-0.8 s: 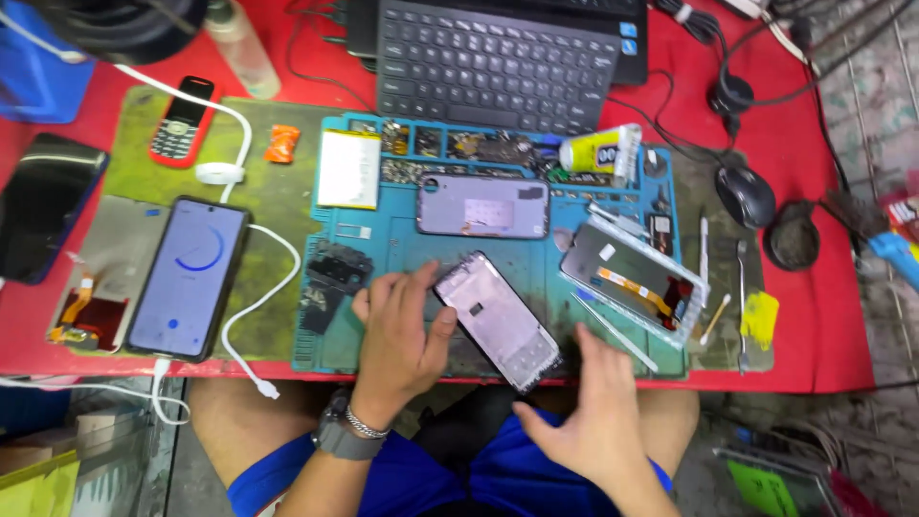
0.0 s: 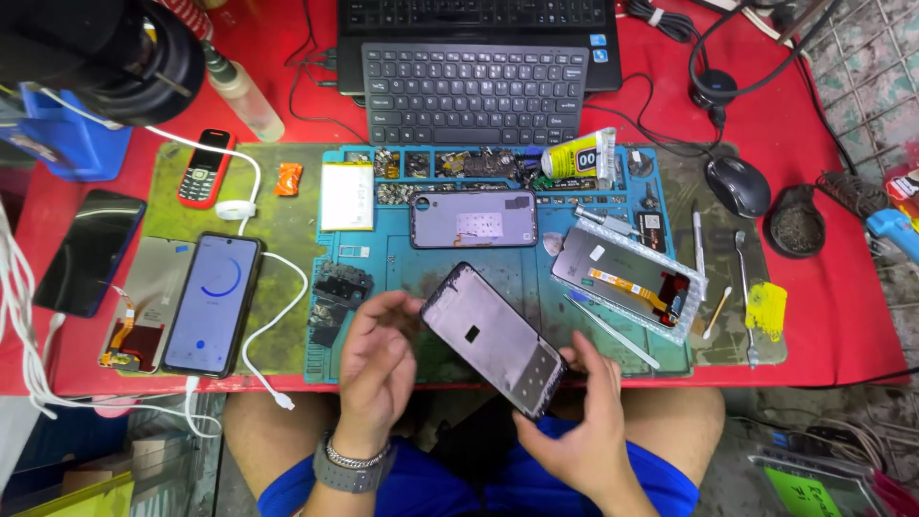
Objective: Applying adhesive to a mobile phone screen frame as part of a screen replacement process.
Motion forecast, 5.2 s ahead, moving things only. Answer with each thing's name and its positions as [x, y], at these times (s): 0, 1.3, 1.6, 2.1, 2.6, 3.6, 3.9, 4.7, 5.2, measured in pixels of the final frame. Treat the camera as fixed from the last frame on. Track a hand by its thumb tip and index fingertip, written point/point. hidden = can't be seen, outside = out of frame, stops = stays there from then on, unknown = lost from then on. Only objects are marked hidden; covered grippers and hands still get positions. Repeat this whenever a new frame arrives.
black-edged phone frame with silver plate: [492, 339] [410, 326] [411, 341] [445, 381] [472, 417] [442, 349] [425, 309] [438, 316] [438, 315]
left hand: [399, 342]/[400, 297] [379, 342]/[418, 283] [370, 342]/[441, 306] [418, 340]/[475, 364] [458, 362]/[503, 377] [436, 400]/[432, 314] [431, 344]/[412, 285] [441, 359]/[426, 292] [440, 356]/[425, 292]
right hand: [521, 413]/[579, 334] [591, 373]/[626, 320] [669, 306]/[692, 282] [517, 427]/[511, 323] [518, 459]/[508, 354] [514, 423]/[548, 307] [631, 343]/[643, 306] [629, 298]/[661, 240] [612, 307]/[641, 246]

